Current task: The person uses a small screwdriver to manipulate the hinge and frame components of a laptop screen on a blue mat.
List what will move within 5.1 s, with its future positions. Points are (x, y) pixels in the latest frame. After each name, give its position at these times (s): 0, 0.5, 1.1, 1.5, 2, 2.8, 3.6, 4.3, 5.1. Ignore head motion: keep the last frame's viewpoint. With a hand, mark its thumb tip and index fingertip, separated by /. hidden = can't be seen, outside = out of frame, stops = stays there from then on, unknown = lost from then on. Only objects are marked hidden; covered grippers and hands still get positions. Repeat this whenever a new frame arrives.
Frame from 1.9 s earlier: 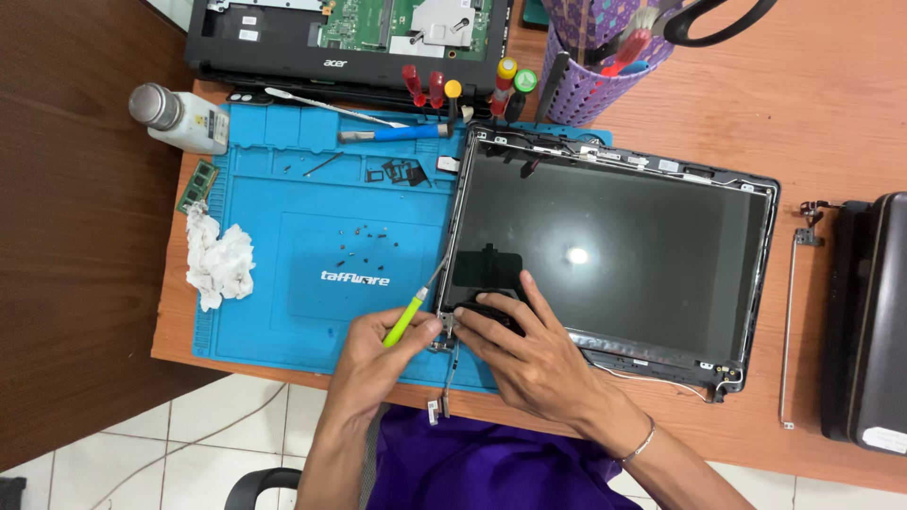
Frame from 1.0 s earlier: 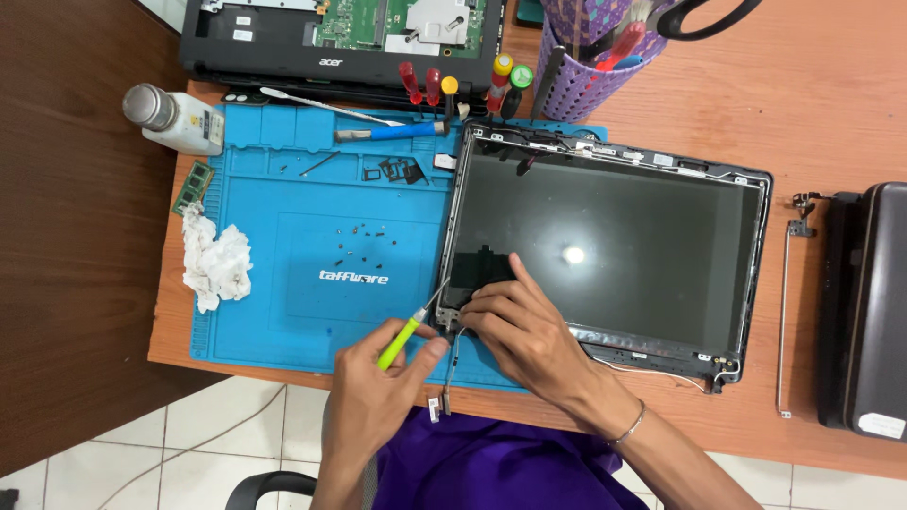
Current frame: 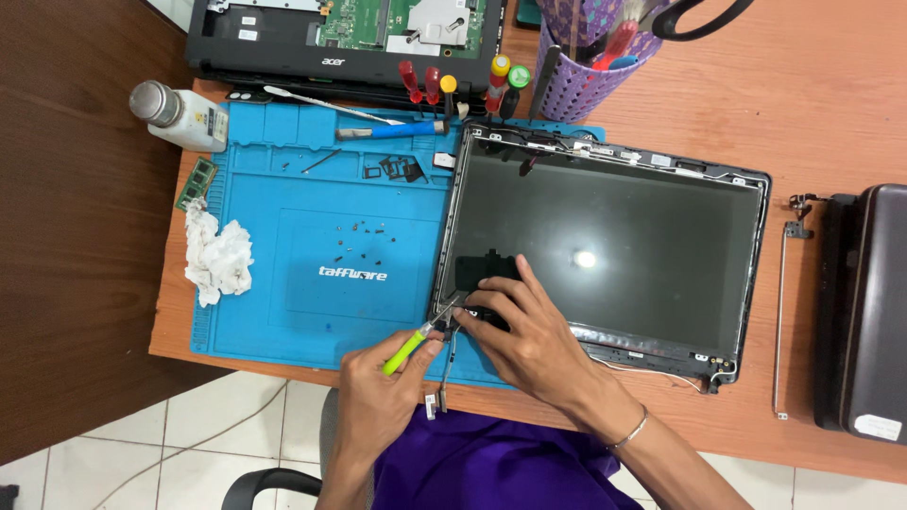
small lime-green screwdriver: (419, 336) (414, 334) (419, 327) (407, 320) (411, 316) hidden hidden hidden hidden
left hand: (433, 344)/(433, 333) (430, 335)/(430, 317) (410, 326)/(412, 321) (398, 327)/(380, 327) (407, 330)/(378, 329) (426, 337)/(434, 321) (427, 336)/(428, 323) (421, 337)/(434, 314) (428, 349)/(424, 347)
right hand: (481, 337)/(458, 312) (481, 349)/(461, 318) (492, 370)/(455, 318) (493, 372)/(454, 319) (486, 361)/(452, 317) (493, 365)/(468, 331) (491, 369)/(470, 336) (491, 365)/(470, 330) (493, 368)/(476, 338)

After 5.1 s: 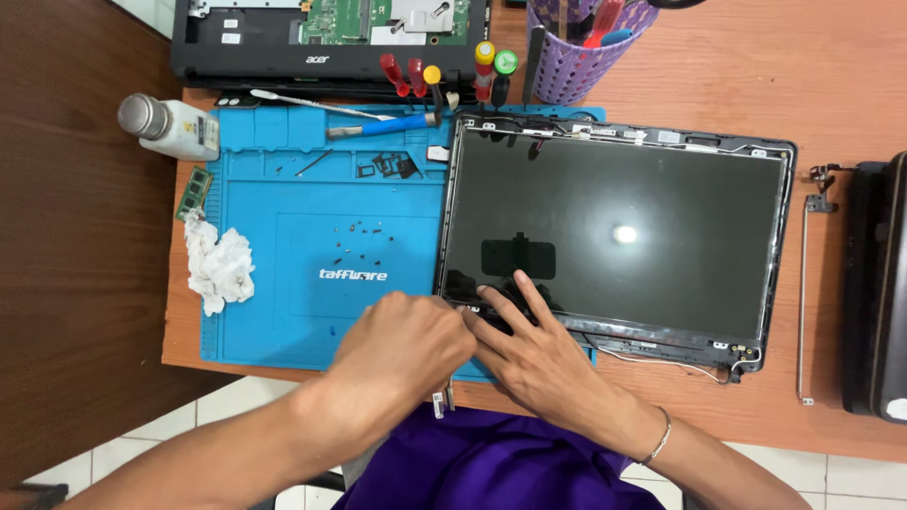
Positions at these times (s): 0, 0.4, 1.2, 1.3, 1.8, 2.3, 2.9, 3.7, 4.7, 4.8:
left hand: (429, 349)/(425, 348) (434, 340)/(432, 342) (431, 346)/(430, 351) (443, 329)/(449, 315) (431, 346)/(427, 347) (428, 342)/(427, 331) (406, 348)/(403, 351) (381, 365)/(390, 348) (426, 320)/(437, 329) (426, 319)/(437, 326)
right hand: (498, 366)/(480, 335) (492, 364)/(484, 342) (494, 365)/(487, 345) (494, 367)/(485, 344) (493, 362)/(480, 337) (497, 367)/(479, 341) (499, 374)/(458, 323) (505, 365)/(458, 321) (500, 351)/(451, 322) (498, 352)/(451, 324)

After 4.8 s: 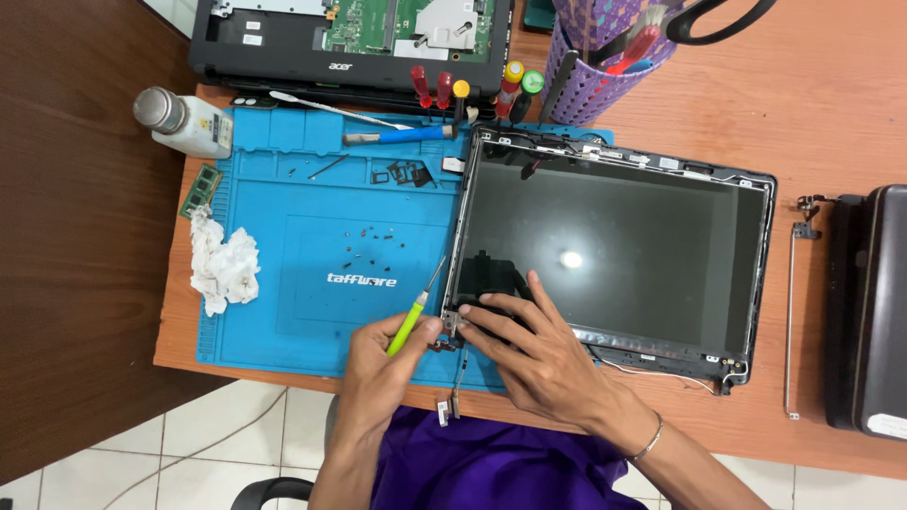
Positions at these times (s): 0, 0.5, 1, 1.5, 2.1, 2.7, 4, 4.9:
small lime-green screwdriver: (417, 309) (423, 305) (417, 307) (415, 309) (418, 309) (404, 304) (437, 305) (450, 310)
metal hinge with long thin bracket: (451, 322) (454, 322) (448, 326) (446, 328) (447, 327) (446, 316) (427, 311) (434, 314)
left hand: (435, 322)/(444, 330) (441, 325)/(450, 330) (434, 323)/(447, 329) (429, 322)/(440, 338) (432, 325)/(443, 337) (429, 317)/(434, 322) (405, 318)/(412, 304) (401, 321)/(409, 302)
right hand: (505, 357)/(462, 327) (470, 339)/(464, 321) (454, 338)/(458, 321) (453, 340)/(466, 321) (477, 341)/(466, 316) (457, 327)/(444, 339) (438, 322)/(422, 317) (447, 331)/(433, 327)

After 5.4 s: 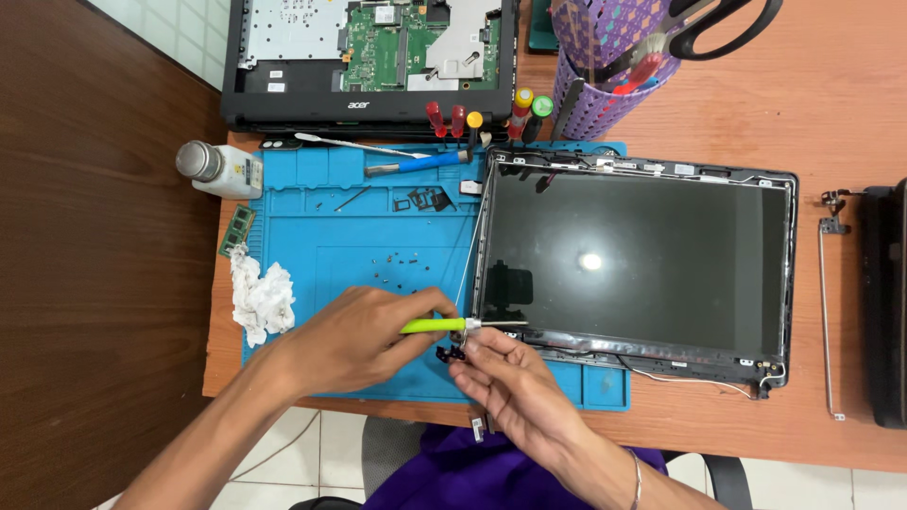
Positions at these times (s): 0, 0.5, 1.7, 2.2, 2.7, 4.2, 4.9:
small lime-green screwdriver: (456, 324) (410, 359) (367, 350) (357, 345) (355, 332) (360, 213) (421, 296)
metal hinge with long thin bracket: (462, 333) (458, 326) (436, 324) (435, 324) (431, 322) (441, 246) (476, 312)
left hand: (436, 341)/(447, 324) (427, 355)/(432, 327) (404, 332)/(402, 329) (397, 328)/(397, 327) (392, 325)/(396, 324) (406, 237)/(417, 238) (454, 304)/(455, 309)
right hand: (474, 345)/(466, 342) (466, 337)/(446, 335) (437, 333)/(426, 334) (439, 336)/(428, 341) (431, 331)/(426, 333) (466, 265)/(455, 253) (495, 304)/(484, 290)

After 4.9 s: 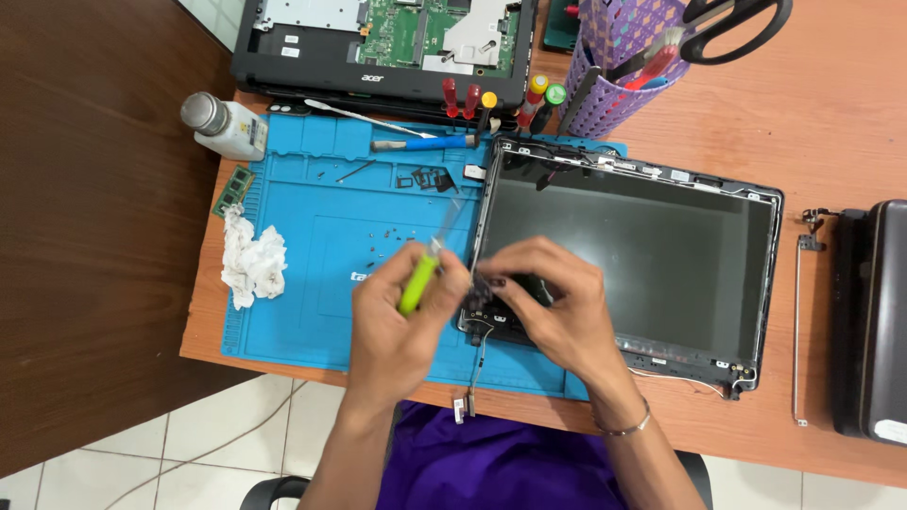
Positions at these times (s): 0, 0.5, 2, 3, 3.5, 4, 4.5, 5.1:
small lime-green screwdriver: (428, 264) (451, 333) (450, 339) (451, 324) hidden hidden hidden hidden
metal hinge with long thin bracket: (478, 288) (488, 320) (475, 316) (468, 314) hidden hidden hidden hidden
left hand: (460, 273)/(459, 280) (474, 336)/(465, 338) (463, 347)/(451, 335) (428, 350)/(420, 345) (439, 347)/(438, 337) (454, 343)/(456, 328) (458, 342)/(459, 332) (462, 346)/(465, 332)
right hand: (497, 282)/(487, 267) (529, 312)/(525, 295) (504, 354)/(488, 317) (504, 358)/(485, 320) (505, 363)/(485, 324) (504, 367)/(489, 331) (504, 368)/(498, 345) (503, 368)/(501, 348)

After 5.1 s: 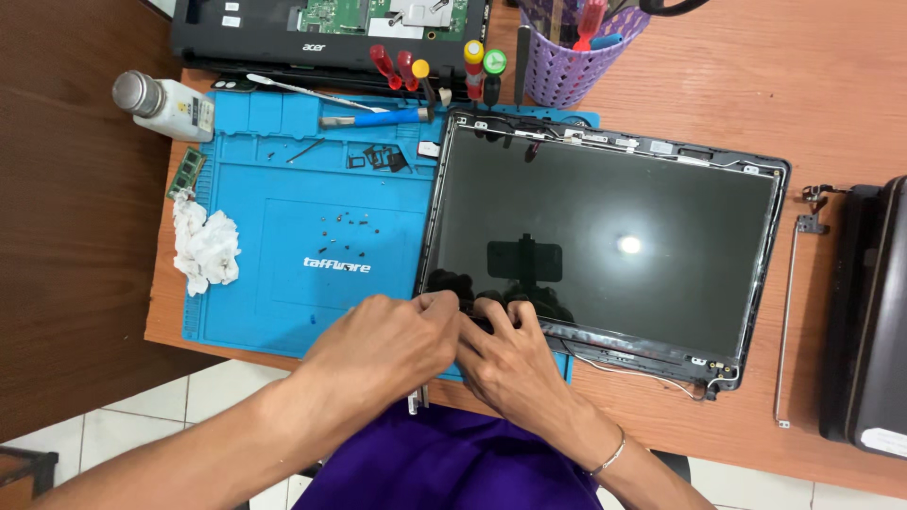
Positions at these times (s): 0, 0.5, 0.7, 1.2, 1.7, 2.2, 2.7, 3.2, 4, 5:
left hand: (408, 340)/(411, 325) (409, 331)/(412, 317) (407, 338)/(412, 326) (402, 330)/(395, 336) (405, 326)/(403, 327) (406, 339)/(406, 334) (409, 332)/(410, 323) (403, 333)/(410, 322) (410, 331)/(407, 335) (392, 344)/(396, 325)
right hand: (461, 361)/(459, 341) (465, 359)/(456, 334) (467, 364)/(457, 339) (467, 362)/(446, 327) (467, 376)/(448, 334) (466, 374)/(447, 335) (462, 374)/(451, 339) (462, 374)/(454, 339) (465, 378)/(455, 342) (468, 380)/(448, 332)

